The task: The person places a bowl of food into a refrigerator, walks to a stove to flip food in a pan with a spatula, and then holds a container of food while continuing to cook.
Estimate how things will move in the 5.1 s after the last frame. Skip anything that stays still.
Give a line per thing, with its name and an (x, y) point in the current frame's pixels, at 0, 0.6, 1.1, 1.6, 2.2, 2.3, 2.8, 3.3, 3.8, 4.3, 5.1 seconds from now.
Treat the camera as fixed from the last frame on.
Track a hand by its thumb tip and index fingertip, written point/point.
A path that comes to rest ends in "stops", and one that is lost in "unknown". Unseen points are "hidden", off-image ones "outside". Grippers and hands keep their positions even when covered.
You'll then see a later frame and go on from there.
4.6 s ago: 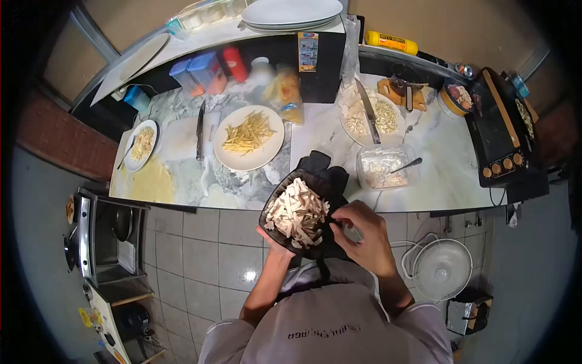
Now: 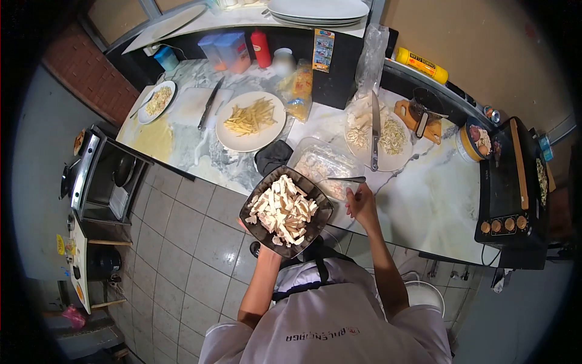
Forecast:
black square bowl of sliced food: hidden hidden hidden hidden hidden (307, 224) (328, 229) (340, 237) (318, 284) hidden hidden
right hand: (347, 189)/(354, 196) (358, 195)/(365, 206) (318, 234)/(320, 227) (318, 238)/(321, 233) (331, 242)/(334, 232) (338, 240)/(343, 228) (357, 231)/(355, 219) (372, 242)/(370, 227) (343, 312)/(343, 305) unknown

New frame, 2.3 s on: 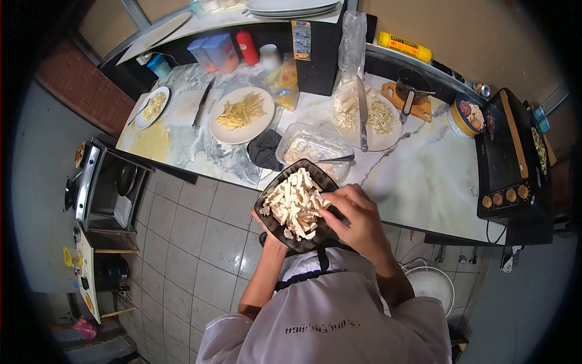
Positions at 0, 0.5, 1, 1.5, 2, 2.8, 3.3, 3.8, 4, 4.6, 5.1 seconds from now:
black square bowl of sliced food: (298, 205) (319, 207) (332, 214) (314, 265) hidden hidden outside outside outside outside outside
left hand: (246, 207)/(289, 181) (269, 191)/(306, 181) (286, 184)/(328, 187) (296, 213)/(329, 232) unknown
right hand: (326, 212)/(328, 198) (347, 205)/(345, 194) (363, 216)/(361, 201) (340, 291)/(341, 284) unknown

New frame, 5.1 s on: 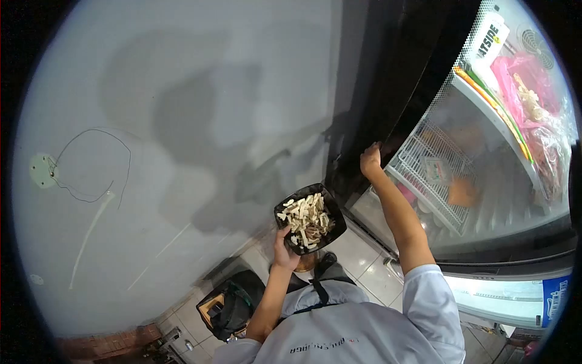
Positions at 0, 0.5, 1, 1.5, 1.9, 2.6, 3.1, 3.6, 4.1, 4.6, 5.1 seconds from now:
black square bowl of sliced food: (309, 218) (293, 216) (293, 228) (310, 238) (310, 239) (310, 241) (304, 228) (297, 181) (298, 179) (297, 178) (291, 182)
black-framed glass refrigerator door: (473, 155) (486, 175) (474, 189) (476, 177) (495, 165) (462, 294) stops
left hand: (286, 227)/(297, 217) (271, 220)/(283, 213) (270, 230)/(287, 222) (287, 239)/(302, 230) (287, 241)/(303, 231) (282, 254)/(289, 234) (275, 338)/(280, 318) (278, 326)/(281, 311) stops
right hand: (363, 162)/(366, 158) (367, 170)/(370, 166) (336, 238)/(338, 235) (347, 267)/(351, 265) (342, 265)/(351, 265) (342, 236)/(325, 238) (326, 238)/(325, 233) (300, 188)/(304, 183) (293, 183)/(296, 175) (289, 182)/(291, 175) (291, 191)/(290, 187)

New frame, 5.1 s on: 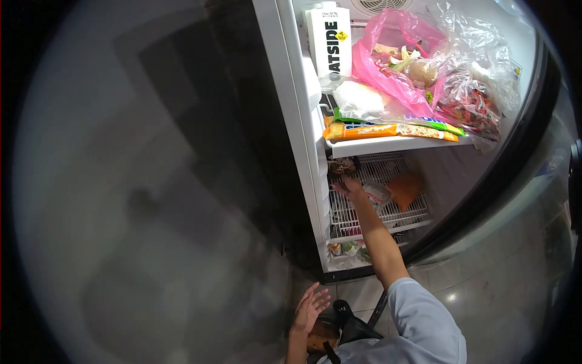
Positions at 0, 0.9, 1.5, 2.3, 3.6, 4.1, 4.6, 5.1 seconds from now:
black-framed glass refrigerator door: (500, 259) (528, 275) (517, 268) (403, 211) (412, 166) hidden hidden hidden
left hand: (311, 294)/(317, 284) (360, 358)/(370, 342) outside/(393, 353) (328, 280)/(314, 262) (457, 298)/(453, 297) (524, 323)/(520, 327) (545, 303)/(541, 307) unknown
right hand: (341, 174)/(339, 173) outside outside (336, 310)/(347, 285) (453, 309)/(465, 299) (520, 340)/(522, 338) unknown

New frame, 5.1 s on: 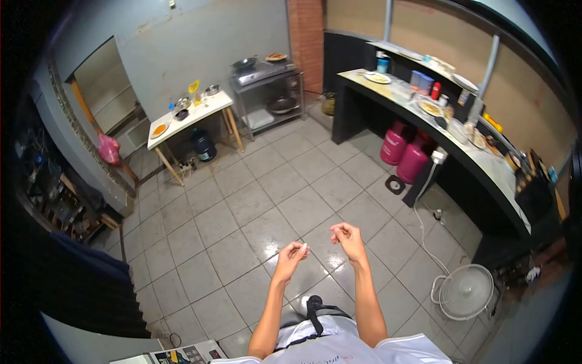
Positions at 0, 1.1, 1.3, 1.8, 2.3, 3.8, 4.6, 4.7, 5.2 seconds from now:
left hand: (304, 247)/(306, 249) (260, 108)/(263, 110) (257, 98)/(260, 99) (258, 84)/(260, 85) (249, 77)/(251, 78) (228, 70)/(229, 72) (228, 75)/(227, 77) stops
right hand: (334, 228)/(330, 230) (290, 103)/(288, 105) (286, 87)/(284, 90) (285, 78)/(284, 80) (277, 74)/(276, 74) (261, 65)/(261, 64) (251, 62)/(252, 62) stops

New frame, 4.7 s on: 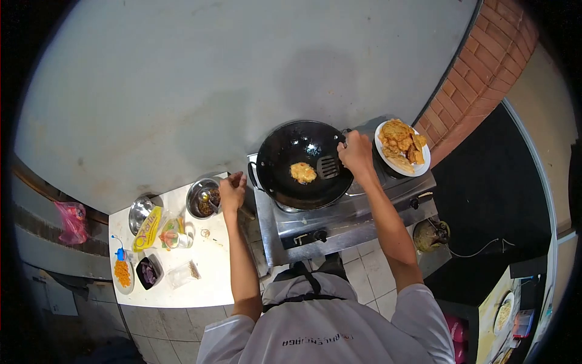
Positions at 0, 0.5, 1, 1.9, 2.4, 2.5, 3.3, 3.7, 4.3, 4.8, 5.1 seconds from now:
slotted metal spatula: (335, 164) (336, 162) (319, 167) (300, 157) (327, 168) (325, 168) (314, 171) stops
golden fritter: (303, 172) (300, 171) (292, 171) (284, 171) (302, 172) stops
left hand: (245, 175)/(241, 173) (246, 176)/(242, 174) (248, 176)/(244, 176) (246, 180)/(242, 179) (247, 181)/(243, 180) (248, 181)/(243, 179) (251, 181)/(246, 178) (253, 180)/(248, 178) (254, 179)/(249, 177) (256, 179)/(250, 177) (258, 181)/(250, 178)
right hand: (339, 144)/(346, 144) (345, 137)/(350, 144) (334, 149)/(338, 159) (312, 145)/(317, 152) (354, 157)/(354, 164) (351, 159)/(350, 166) (327, 163)/(332, 173) stops

